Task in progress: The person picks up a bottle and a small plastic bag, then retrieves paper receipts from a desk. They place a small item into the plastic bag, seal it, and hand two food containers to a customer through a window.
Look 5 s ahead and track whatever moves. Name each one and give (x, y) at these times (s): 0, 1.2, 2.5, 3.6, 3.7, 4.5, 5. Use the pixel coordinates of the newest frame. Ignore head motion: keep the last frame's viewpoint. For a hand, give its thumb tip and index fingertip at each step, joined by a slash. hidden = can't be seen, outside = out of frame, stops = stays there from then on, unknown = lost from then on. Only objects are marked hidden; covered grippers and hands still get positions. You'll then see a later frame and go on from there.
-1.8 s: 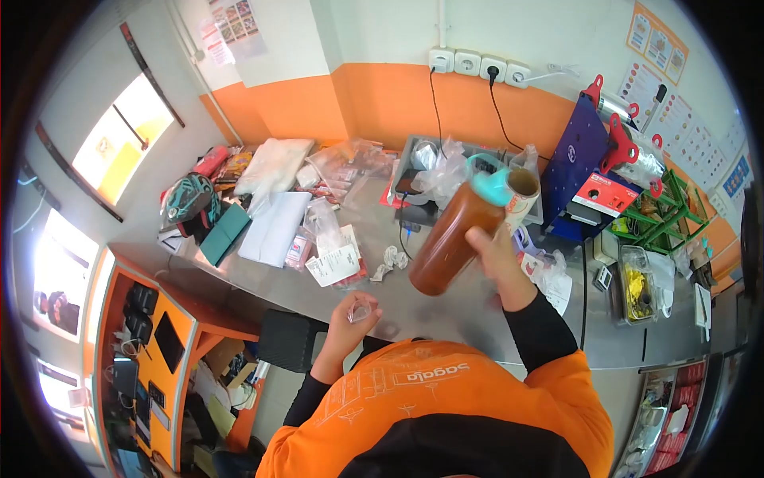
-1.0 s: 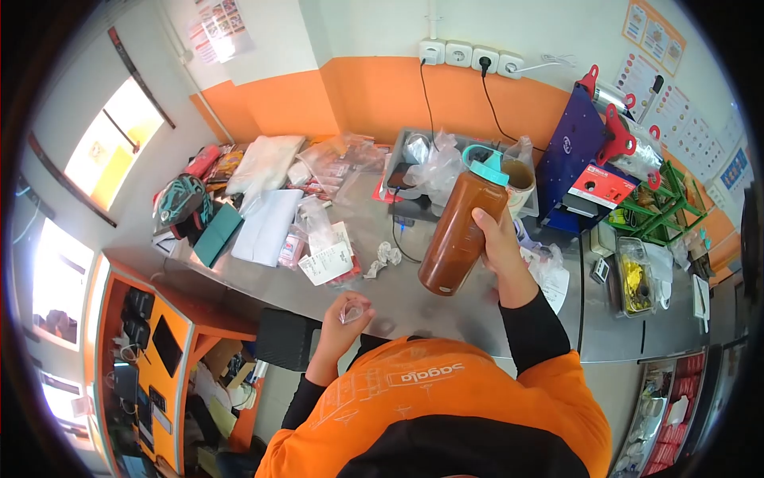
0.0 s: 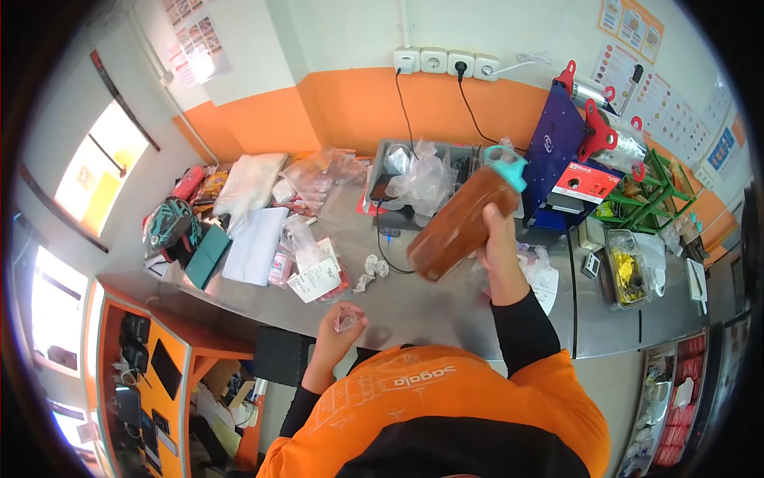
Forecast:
brown sauce bottle with teal cap: (466, 222) (472, 242) (417, 272) stops
small clear plastic bag: (345, 321) (343, 319) (249, 470) (153, 411) (159, 412) (157, 389) (158, 391)
left hand: (367, 322)/(360, 313) (356, 326)/(348, 314) (253, 467)/(250, 465) (153, 405)/(154, 407) (159, 406)/(160, 408) (156, 386)/(157, 388) (154, 385)/(158, 387)
right hand: (474, 218)/(479, 184) (497, 235)/(496, 208) (325, 333)/(331, 319) (194, 321)/(197, 322) (176, 322)/(179, 321) (159, 333)/(163, 329) (163, 333)/(169, 330)

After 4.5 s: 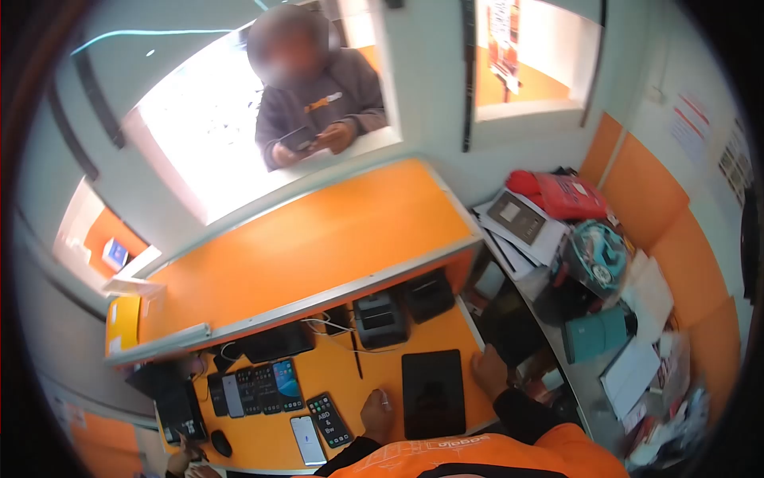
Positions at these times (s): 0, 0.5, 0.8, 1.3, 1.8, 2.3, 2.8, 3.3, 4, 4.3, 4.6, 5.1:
small clear plastic bag: (383, 399) (378, 399) (431, 415) (558, 429) (544, 433) (562, 427) (572, 431) (622, 474) (634, 476) (638, 473) (644, 474) hidden
left hand: (386, 395)/(383, 396) (385, 393)/(378, 389) (389, 388)/(384, 387) (559, 436)/(556, 429) (540, 439)/(539, 426) (549, 425)/(547, 426) (557, 432)/(553, 437) (553, 426)/(548, 430) (519, 469)/(517, 468) outside outside (635, 466)/(639, 455)
right hand: (477, 354)/(486, 354) (486, 363)/(489, 359) (508, 406)/(516, 387) (567, 439)/(575, 430) (558, 440)/(562, 437) (574, 435)/(567, 437) (585, 440)/(580, 439) outside (632, 477)/outside (630, 472)/(633, 471) (631, 475)/(637, 473) unknown

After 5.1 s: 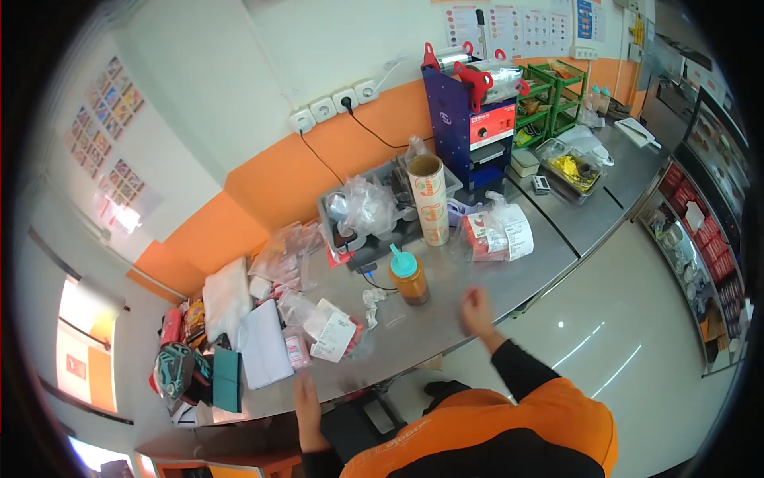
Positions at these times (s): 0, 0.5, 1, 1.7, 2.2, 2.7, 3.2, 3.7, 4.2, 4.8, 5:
bagged red food box with receipt: (332, 330) (336, 327) (277, 430) outside outside outside outside hidden hidden hidden hidden
larger bagged red food box with receipt: (498, 233) (488, 233) (434, 304) (275, 459) outside outside outside outside hidden hidden hidden
left hand: (314, 383)/(307, 374) (326, 317)/(316, 308) (249, 419)/(252, 406) outside outside outside outside unknown
right hand: (463, 297)/(465, 294) (492, 219)/(501, 203) (334, 343)/(329, 323) (233, 466)/(230, 449) outside outside outside outside unknown

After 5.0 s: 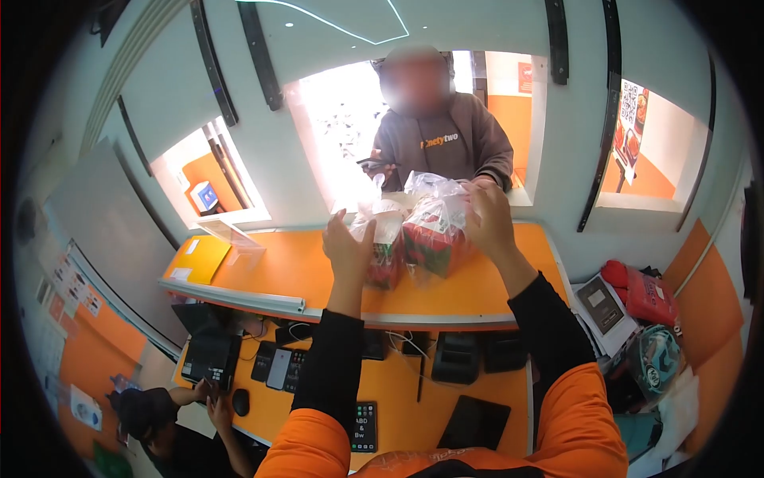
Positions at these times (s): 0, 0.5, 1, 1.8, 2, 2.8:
left hand: (371, 223)/(343, 214) (379, 273)/(357, 265) (397, 308)/(382, 288) (416, 458)/(420, 439) (429, 443)/(430, 427) (445, 441)/(446, 426)
right hand: (468, 207)/(467, 191) (486, 283)/(491, 267) (487, 282)/(489, 280) (518, 447)/(523, 438) outside/(556, 472) unknown

